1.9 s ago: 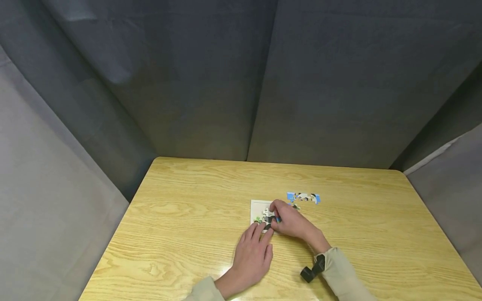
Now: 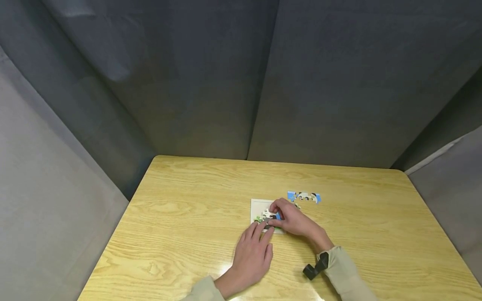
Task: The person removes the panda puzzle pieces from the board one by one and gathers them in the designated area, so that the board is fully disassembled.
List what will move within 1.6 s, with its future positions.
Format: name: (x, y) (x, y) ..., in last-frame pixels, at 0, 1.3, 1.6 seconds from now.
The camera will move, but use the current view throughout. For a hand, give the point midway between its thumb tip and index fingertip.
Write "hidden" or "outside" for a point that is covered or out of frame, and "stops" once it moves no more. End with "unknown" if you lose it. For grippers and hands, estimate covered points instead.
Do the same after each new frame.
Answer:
black and white panda torso puzzle piece: (267, 215) (273, 216) (287, 211)
right hand: (276, 215) (284, 213) (295, 211)

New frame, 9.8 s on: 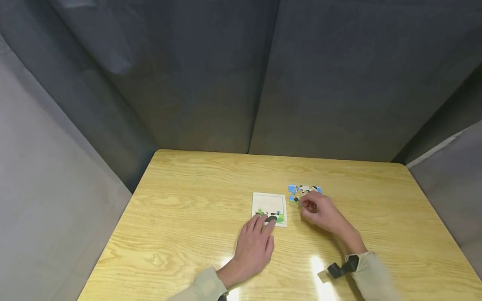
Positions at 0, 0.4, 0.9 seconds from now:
left hand: (279, 226) (278, 226) (269, 220)
right hand: (306, 206) (280, 210) (270, 213)

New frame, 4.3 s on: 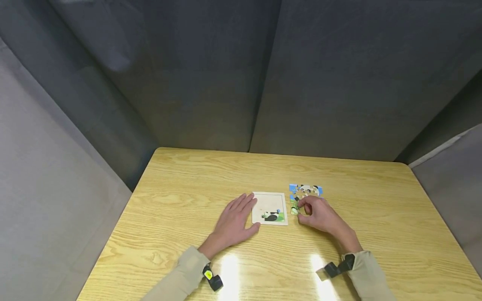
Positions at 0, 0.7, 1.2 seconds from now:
right hand: (304, 211) (282, 215) (276, 217)

